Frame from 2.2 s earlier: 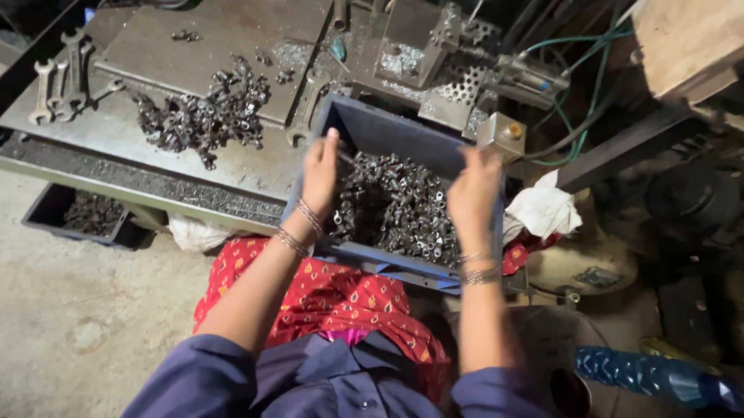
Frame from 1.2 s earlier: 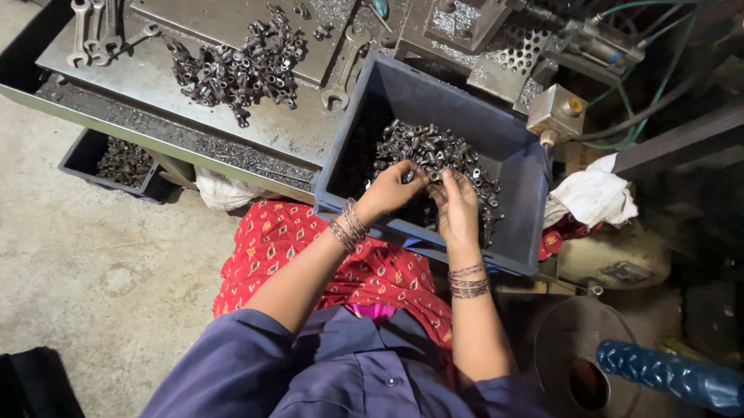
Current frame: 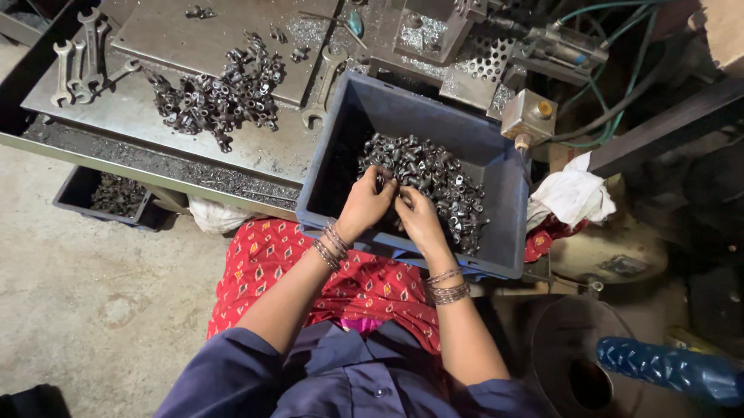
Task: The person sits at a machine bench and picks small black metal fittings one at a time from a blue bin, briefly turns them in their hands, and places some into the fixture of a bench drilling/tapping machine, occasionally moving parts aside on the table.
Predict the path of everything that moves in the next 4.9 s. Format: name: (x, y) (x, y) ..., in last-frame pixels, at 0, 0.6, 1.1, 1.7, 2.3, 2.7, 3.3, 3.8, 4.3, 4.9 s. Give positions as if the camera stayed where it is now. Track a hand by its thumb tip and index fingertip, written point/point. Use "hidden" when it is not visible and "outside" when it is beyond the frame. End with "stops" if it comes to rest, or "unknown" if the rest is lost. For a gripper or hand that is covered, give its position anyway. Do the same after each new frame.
handful of small black metal fittings: (393, 189) (389, 188) (389, 196) (391, 196) (483, 67) (495, 40) (508, 40) hidden hidden hidden
left hand: (394, 180)/(387, 176) (392, 185)/(387, 176) (340, 126)/(314, 104) (339, 129)/(321, 124) (332, 124)/(323, 124) (332, 127)/(323, 128) (332, 130)/(324, 130) (329, 129)/(324, 128) (346, 126)/(321, 118) (375, 152)/(392, 143)
right hand: (396, 199)/(391, 193) (394, 200)/(391, 192) (387, 200)/(385, 197) (387, 202)/(387, 205) (502, 28)/(485, 40) (512, 8)/(498, 36) (507, 22)/(518, 19) (516, 55)/(535, 37) (536, 135)/(539, 113) (409, 191)/(409, 176)

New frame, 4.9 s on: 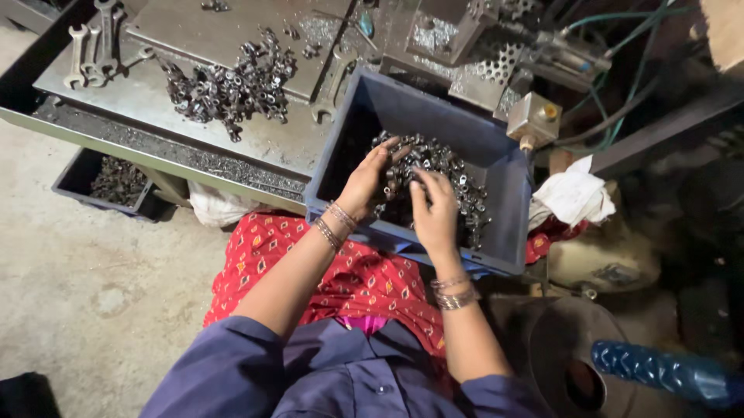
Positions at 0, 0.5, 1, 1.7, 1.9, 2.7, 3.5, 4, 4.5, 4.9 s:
handful of small black metal fittings: (398, 176) (404, 192) (418, 185) (404, 191) (405, 194) (406, 192) (408, 192) (406, 190) (489, 77) (502, 39)
left hand: (381, 149)/(398, 141) (399, 160)/(400, 161) (402, 183)/(403, 186) (407, 181)/(405, 185) (407, 181)/(406, 188) (410, 182)/(408, 194) (411, 182)/(410, 191) (409, 176)/(409, 183) (396, 187)/(384, 192) (398, 194)/(384, 196)
right hand: (414, 187)/(414, 172) (401, 193)/(401, 186) (416, 191)/(425, 177) (402, 202)/(407, 183) (398, 202)/(407, 180) (398, 199)/(407, 180) (400, 198)/(408, 179) (400, 198)/(406, 181) (509, 43)/(494, 59) (511, 9)/(500, 31)

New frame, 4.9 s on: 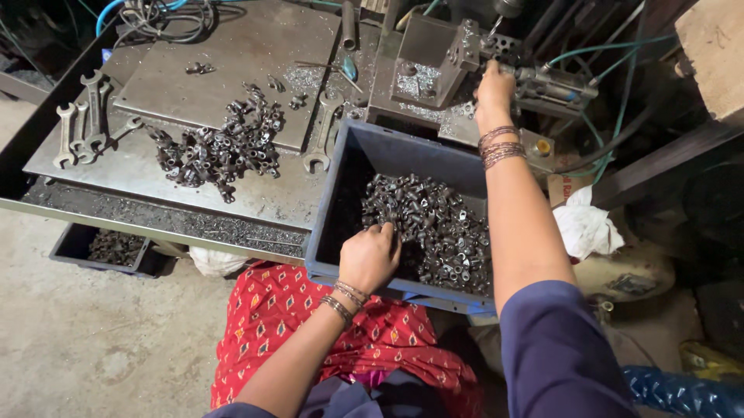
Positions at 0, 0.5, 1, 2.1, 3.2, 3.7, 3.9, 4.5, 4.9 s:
handful of small black metal fittings: (486, 72) (487, 98) (492, 76) hidden hidden hidden hidden hidden hidden
handful of small black metal fittings: hidden hidden hidden hidden hidden (211, 180) (220, 186) (215, 189) (234, 177)
handful of small black metal fittings: hidden hidden hidden hidden (432, 229) (407, 234) (407, 234) (405, 234) (401, 236)
left hand: (399, 237)/(385, 240) (401, 238)/(389, 240) (400, 241)/(388, 241) (397, 236)/(386, 233) (330, 198)/(318, 179) (243, 186)/(201, 156) (240, 191)/(218, 170) (204, 162)/(206, 165) (249, 165)/(245, 157)
right hand: (491, 44)/(483, 65) (489, 82)/(487, 102) (493, 51)/(495, 53) (545, 159)/(540, 142) (422, 225)/(421, 227) (399, 232)/(404, 234) (397, 233)/(403, 235) (394, 232)/(401, 233) (390, 233)/(398, 233)

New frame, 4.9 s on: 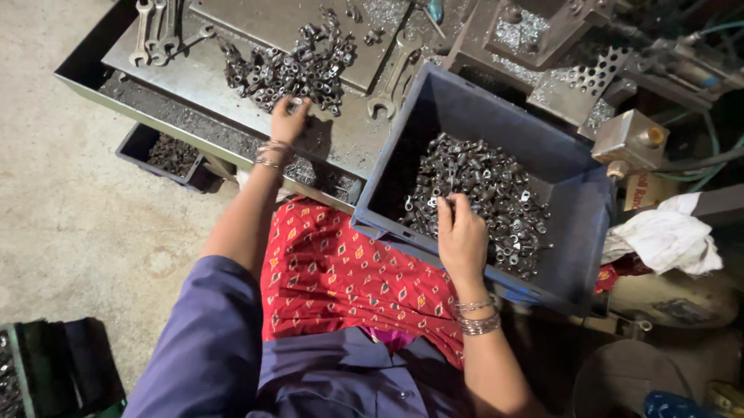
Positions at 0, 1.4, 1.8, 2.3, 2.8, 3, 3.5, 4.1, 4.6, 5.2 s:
handful of small black metal fittings: (292, 108) (408, 191) (401, 190) (400, 187) (401, 187) (403, 187) (402, 188) (401, 187) (404, 186) (409, 183)
handful of small black metal fittings: (450, 204) (446, 197) (458, 206) (575, 48) (565, 95) (558, 116) (583, 73) (596, 37) hidden hidden
left hand: (308, 99)/(305, 89) (408, 196)/(408, 183) (405, 198)/(405, 180) (402, 195)/(405, 178) (406, 195)/(402, 181) (406, 196)/(402, 181) (407, 195)/(403, 182) (405, 197)/(402, 181) (407, 195)/(407, 179) (417, 194)/(418, 159)
right hand: (440, 199)/(447, 200) (445, 196)/(442, 197) (472, 187)/(456, 192) (604, 15)/(583, 29) (562, 76)/(560, 97) (562, 95)/(554, 97) (605, 47)/(596, 50) (615, 13)/(599, 19) (635, 158)/(638, 139) (482, 171)/(495, 147)

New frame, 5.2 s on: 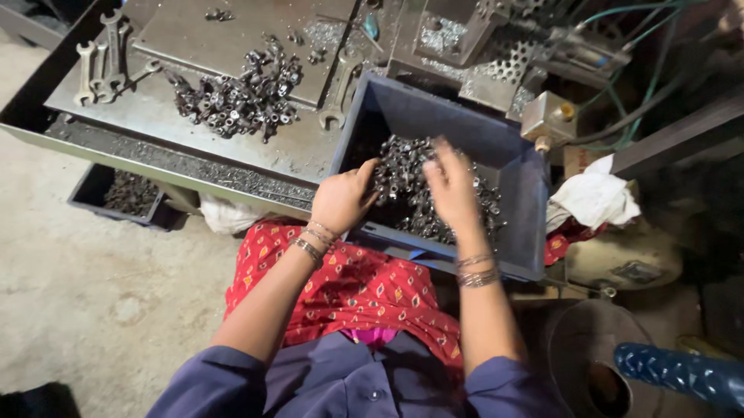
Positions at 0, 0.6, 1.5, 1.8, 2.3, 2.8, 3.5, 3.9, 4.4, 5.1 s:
handful of small black metal fittings: hidden (393, 190) (378, 189) (377, 191) (375, 192) (374, 192) (373, 193) (374, 193) (451, 132) (510, 34)
left hand: (378, 193)/(374, 160) (385, 198)/(373, 183) (374, 186)/(368, 172) (374, 189)/(368, 179) (372, 189)/(365, 180) (370, 189)/(363, 180) (370, 189)/(364, 179) (370, 189)/(365, 180) (367, 188)/(363, 177) (367, 189)/(358, 182)
right hand: (434, 163)/(442, 140) (401, 183)/(394, 180) (377, 196)/(374, 189) (376, 198)/(372, 190) (372, 198)/(369, 189) (370, 199)/(365, 192) (371, 200)/(366, 192) (370, 200)/(366, 193) (467, 110)/(461, 112) (516, 12)/(497, 34)

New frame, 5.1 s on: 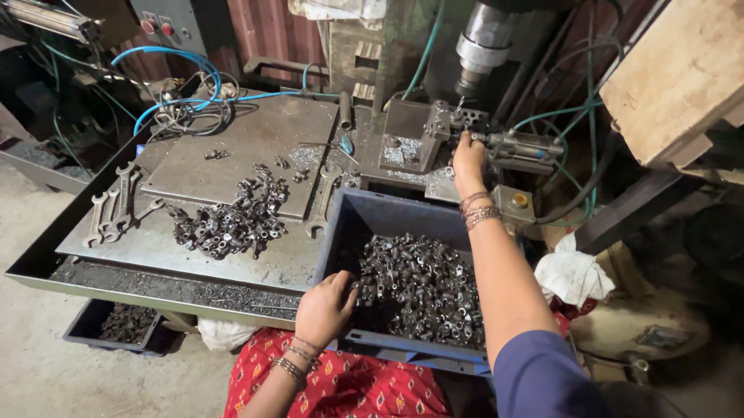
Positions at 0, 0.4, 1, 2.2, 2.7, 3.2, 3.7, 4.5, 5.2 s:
handful of small black metal fittings: (464, 137) (474, 138) (475, 152) hidden hidden hidden hidden hidden hidden
left hand: (356, 289)/(347, 283) (360, 291)/(350, 284) (361, 290)/(351, 283) (360, 292)/(349, 279) (368, 292)/(357, 265) (374, 301)/(361, 254) (373, 295)/(363, 280) (269, 244)/(256, 225) (288, 251)/(266, 231)
right hand: (465, 121)/(454, 138) (486, 124)/(469, 143) (467, 146)/(466, 140) (520, 223)/(525, 201) (468, 242)/(467, 217) (372, 293)/(373, 288) (385, 280)/(380, 281) (378, 290)/(381, 282) (373, 290)/(377, 282)

